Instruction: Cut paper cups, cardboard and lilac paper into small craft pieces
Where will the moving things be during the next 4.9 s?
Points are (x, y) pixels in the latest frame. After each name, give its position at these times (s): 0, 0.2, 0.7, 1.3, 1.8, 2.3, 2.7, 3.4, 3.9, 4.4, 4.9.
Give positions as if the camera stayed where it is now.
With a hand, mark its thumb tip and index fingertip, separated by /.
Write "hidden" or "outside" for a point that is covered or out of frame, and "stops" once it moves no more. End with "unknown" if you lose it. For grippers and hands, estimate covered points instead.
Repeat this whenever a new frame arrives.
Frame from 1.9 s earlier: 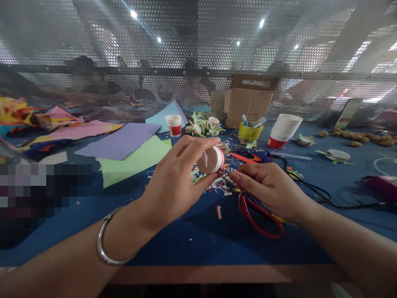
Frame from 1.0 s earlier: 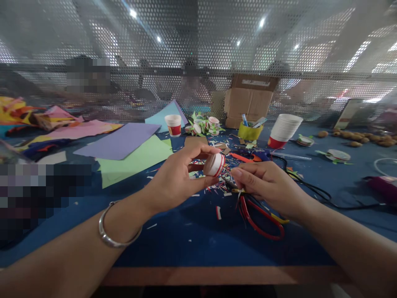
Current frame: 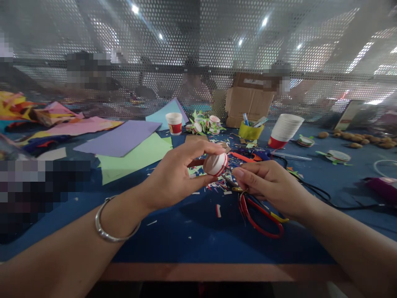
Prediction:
cut-down paper cup base with cardboard disc: (216, 164) (216, 164) (215, 163) (214, 162) (205, 166) (213, 183) (215, 193) (214, 201) (214, 183) (207, 164) (209, 168)
small metal thread snips: (231, 170) (232, 170) (232, 169) (232, 170) (233, 170) (236, 179) (237, 183) (235, 176) (237, 171) (235, 166) (235, 166)
left hand: (219, 177)/(226, 153) (219, 178)/(225, 154) (219, 178)/(223, 153) (216, 171)/(228, 155) (214, 171)/(217, 162) (222, 185)/(212, 190) (223, 193)/(220, 196) (226, 182)/(226, 198) (228, 189)/(219, 185) (218, 165)/(211, 162) (220, 165)/(212, 165)
right hand: (233, 171)/(248, 191) (233, 170)/(248, 191) (233, 168)/(247, 190) (232, 171)/(252, 190) (230, 170)/(241, 185) (226, 183)/(228, 190) (225, 189)/(229, 198) (226, 202)/(225, 204) (223, 183)/(229, 189) (228, 167)/(228, 176) (227, 172)/(225, 169)

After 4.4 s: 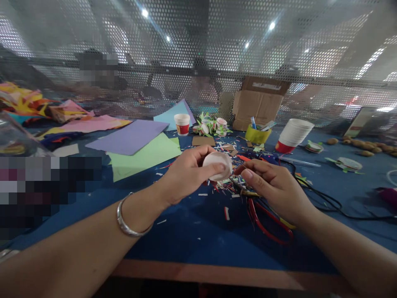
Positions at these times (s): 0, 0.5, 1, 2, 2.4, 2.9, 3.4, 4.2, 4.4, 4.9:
cut-down paper cup base with cardboard disc: (218, 166) (220, 171) (226, 184) (225, 179) (225, 174) (225, 174) (229, 181) (228, 185) (227, 185) (230, 187)
small metal thread snips: (246, 169) (245, 170) (245, 175) (250, 170) (246, 170) (245, 174) stops
left hand: (229, 167)/(222, 164) (231, 168)/(223, 167) (236, 186)/(233, 182) (237, 179)/(231, 176) (237, 173)/(224, 171) (235, 175)/(226, 172) (241, 181)/(229, 177) (245, 184)/(226, 181) (242, 185)/(230, 180) (248, 188)/(228, 183)
right hand: (239, 170)/(238, 179) (239, 175)/(235, 172) (235, 181)/(236, 178) (247, 166)/(242, 175) (240, 175)/(238, 170) (239, 179)/(239, 176) (241, 182)/(241, 180) (240, 182)/(239, 184) stops

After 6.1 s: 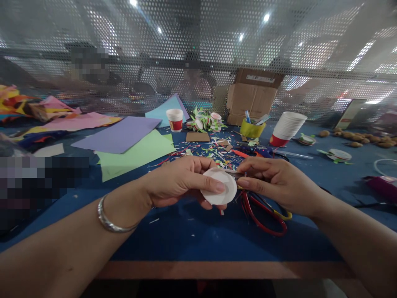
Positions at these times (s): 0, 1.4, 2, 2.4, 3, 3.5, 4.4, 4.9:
cut-down paper cup base with cardboard disc: (219, 186) (221, 194) (229, 188) (218, 170) (216, 168) (210, 158) (212, 159) (215, 163)
small metal thread snips: (238, 174) (246, 178) (260, 168) (272, 139) (250, 153) (240, 162) (235, 167) (235, 167)
left hand: (231, 191)/(223, 185) (236, 193)/(230, 196) (247, 184)/(238, 188) (229, 169)/(227, 173) (224, 171)/(221, 166) (211, 163)/(212, 160) (216, 164)/(213, 161) (215, 167)/(212, 168)
right hand: (236, 182)/(235, 183) (233, 192)/(240, 193) (246, 180)/(250, 187) (259, 154)/(260, 159) (237, 159)/(243, 162) (232, 165)/(235, 167) (232, 169)/(239, 182) (232, 169)/(243, 184)

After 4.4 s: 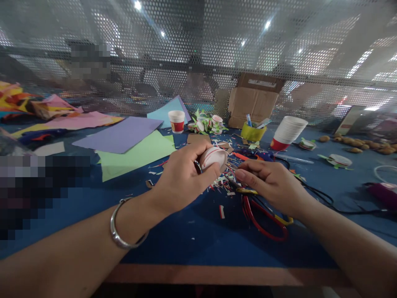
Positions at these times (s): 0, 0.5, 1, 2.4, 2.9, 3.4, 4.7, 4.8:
cut-down paper cup base with cardboard disc: (214, 161) (217, 166) (215, 165) (214, 174) (217, 177) (223, 177) (224, 188) (224, 188)
small metal thread snips: (237, 170) (237, 170) (235, 172) (238, 171) (237, 173) (238, 174) (239, 181) (239, 181)
left hand: (218, 166)/(215, 163) (217, 169)/(214, 170) (220, 170)/(215, 172) (229, 175)/(220, 172) (232, 180)/(223, 176) (236, 180)/(230, 178) (237, 191)/(224, 191) (238, 190)/(224, 190)
right hand: (234, 171)/(240, 185) (234, 172)/(245, 187) (234, 175)/(243, 190) (236, 178)/(240, 183) (234, 180)/(240, 187) (235, 180)/(239, 183) (236, 187)/(248, 197) (236, 186)/(249, 197)

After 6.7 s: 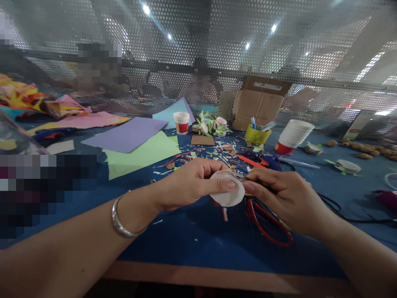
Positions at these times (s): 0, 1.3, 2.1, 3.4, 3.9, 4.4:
cut-down paper cup base with cardboard disc: (227, 189) (224, 193) (223, 178) (226, 178) (224, 171) (222, 170)
small metal thread snips: (243, 179) (241, 181) (252, 169) (240, 180) (243, 183) (243, 178)
left hand: (245, 186)/(233, 189) (241, 191)/(224, 194) (230, 181)/(226, 181) (243, 198)/(223, 180) (238, 192)/(218, 177) (238, 190)/(221, 175)
right hand: (243, 183)/(251, 198) (241, 186)/(254, 200) (247, 172)/(249, 177) (238, 187)/(237, 180) (237, 191)/(237, 182) (242, 184)/(243, 179)

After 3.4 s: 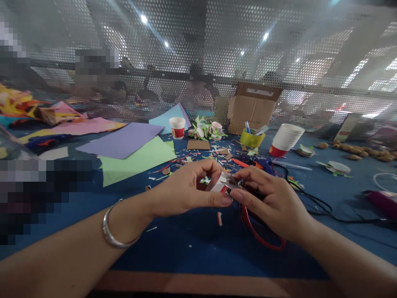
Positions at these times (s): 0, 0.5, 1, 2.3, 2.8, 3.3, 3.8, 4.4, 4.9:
cut-down paper cup base with cardboard disc: (219, 184) (217, 177) (215, 175) (215, 169) (217, 170) (219, 171) (220, 171) (207, 172) (218, 190)
small metal thread snips: (233, 185) (236, 187) (236, 183) (233, 183) (232, 186) (232, 188) (233, 189) (234, 183) (244, 182)
left hand: (235, 203)/(216, 186) (230, 197)/(212, 183) (231, 195)/(214, 180) (230, 188)/(213, 166) (227, 186)/(217, 169) (227, 190)/(217, 173) (217, 184)/(221, 181) (219, 180)/(214, 167) (225, 187)/(221, 190)
right hand: (230, 192)/(231, 184) (230, 196)/(231, 187) (235, 188)/(236, 184) (231, 187)/(240, 200) (230, 189)/(249, 207) (231, 192)/(254, 210) (232, 193)/(245, 207) (232, 189)/(251, 201) (230, 189)/(233, 185)

